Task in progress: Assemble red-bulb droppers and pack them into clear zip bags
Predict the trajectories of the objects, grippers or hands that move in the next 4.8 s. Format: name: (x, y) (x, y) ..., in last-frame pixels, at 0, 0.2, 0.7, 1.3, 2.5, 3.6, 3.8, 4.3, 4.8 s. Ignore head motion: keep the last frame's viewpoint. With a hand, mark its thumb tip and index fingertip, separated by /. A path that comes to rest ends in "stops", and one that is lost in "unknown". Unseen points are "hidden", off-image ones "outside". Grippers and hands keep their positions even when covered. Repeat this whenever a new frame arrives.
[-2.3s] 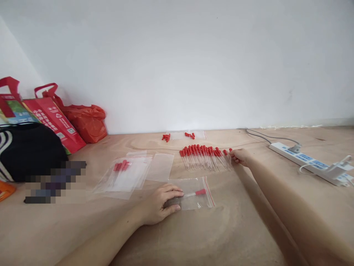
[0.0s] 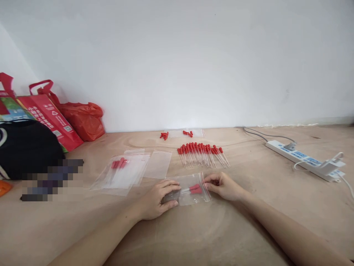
red-bulb dropper: (224, 156) (224, 157) (229, 150) (209, 172) (187, 188) stops
red-bulb dropper: hidden hidden hidden hidden (221, 157) (215, 168) (205, 174) (193, 181) (190, 183)
right hand: (204, 185)/(200, 187) (221, 158)/(221, 158) (226, 149)/(227, 145) (212, 167)/(215, 165) (219, 154)/(220, 154) (215, 164)/(220, 162) (208, 168)/(211, 168) (198, 181)/(201, 179) (202, 184)/(202, 178)

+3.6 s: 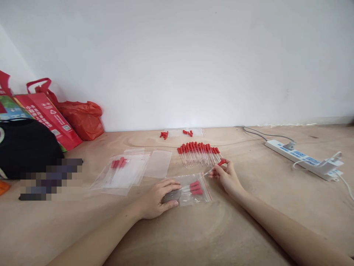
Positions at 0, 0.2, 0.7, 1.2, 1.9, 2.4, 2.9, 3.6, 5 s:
red-bulb dropper: (215, 167) (206, 173) (194, 180) (191, 182) (186, 183) (187, 185) (187, 185) (187, 185) hidden
red-bulb dropper: hidden hidden hidden hidden (221, 156) (221, 156) (215, 162) (203, 175) (186, 182)
right hand: (215, 164)/(220, 161) (208, 167)/(212, 167) (198, 180)/(201, 178) (202, 183)/(202, 177) (204, 184)/(198, 185) (220, 158)/(219, 156) unknown

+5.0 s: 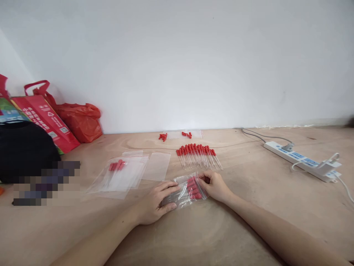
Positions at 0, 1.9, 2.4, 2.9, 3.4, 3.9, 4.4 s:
clear zip bag: (185, 190) (118, 172) (107, 175) (92, 180) stops
clear zip bag: (157, 166) (157, 166) (157, 166) (157, 166) (159, 166) (188, 202) (189, 203)
zip bag of droppers: (113, 176) hidden hidden (104, 177) stops
left hand: (174, 205)/(182, 189) (128, 161)/(126, 160) unknown
right hand: (200, 180)/(196, 183) (202, 180)/(201, 179) (202, 180)/(201, 179) (203, 180)/(202, 178) (206, 177)/(205, 179) (218, 153)/(219, 152) (213, 154)/(215, 154)

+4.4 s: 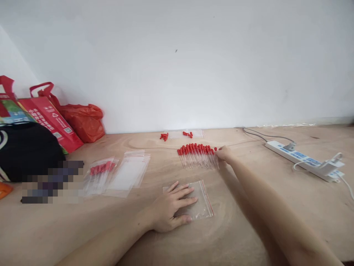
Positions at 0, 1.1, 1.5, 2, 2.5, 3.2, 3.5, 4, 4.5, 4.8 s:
clear zip bag: (189, 202) (190, 200) (191, 200) (192, 198) (188, 200) (191, 195) stops
red-bulb dropper: (217, 156) (215, 175) (215, 178) (199, 196) (192, 201) (194, 197) stops
red-bulb dropper: hidden hidden hidden hidden hidden hidden (215, 158) (215, 158) (215, 157) (222, 161)
left hand: (191, 222)/(199, 200) (182, 215)/(190, 200) (183, 215)/(191, 195) (183, 212)/(190, 195) (184, 211)/(191, 196) (178, 213)/(185, 197) (178, 211)/(184, 195) (177, 212)/(185, 199) stops
right hand: (213, 153)/(215, 154) (220, 159)/(220, 161) (222, 164)/(221, 165) (207, 192)/(211, 191) (200, 195)/(201, 204) (205, 188)/(208, 194) (206, 185)/(208, 189) (215, 161)/(216, 159) (211, 155)/(213, 155) (219, 161)/(221, 152)

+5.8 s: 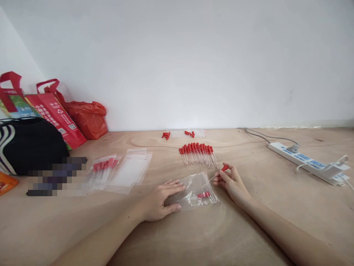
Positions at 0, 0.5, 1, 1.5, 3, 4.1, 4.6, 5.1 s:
red-bulb dropper: (218, 174) (199, 189) (194, 192) stops
red-bulb dropper: hidden hidden (214, 156) (214, 156) (217, 175) (192, 189) stops
red-bulb dropper: hidden hidden hidden hidden (213, 157) (212, 156) (212, 153) (221, 169)
left hand: (180, 209)/(187, 189) (179, 208)/(186, 187) (180, 208)/(175, 203) (180, 209)/(187, 193) (181, 208)/(186, 191) stops
right hand: (219, 169)/(222, 165) (207, 190)/(204, 189) (208, 183)/(205, 185) (212, 153)/(215, 151) (218, 171)/(220, 169) (211, 150)/(212, 150) (210, 144)/(210, 146) (229, 158)/(229, 159)

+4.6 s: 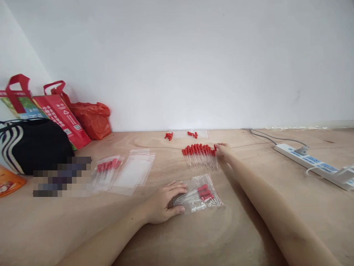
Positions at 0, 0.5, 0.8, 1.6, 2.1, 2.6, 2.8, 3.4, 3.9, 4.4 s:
red-bulb dropper: (216, 154) (226, 171) (214, 175) (196, 188) (197, 190) (197, 190) (197, 190) (197, 190) hidden hidden
red-bulb dropper: hidden hidden hidden (217, 160) (217, 160) (225, 160) (228, 161) (214, 175) (196, 187) (193, 187)
right hand: (214, 145)/(214, 147) (235, 159)/(234, 160) (225, 166)/(225, 168) (206, 180)/(206, 183) (218, 162)/(218, 162) unknown

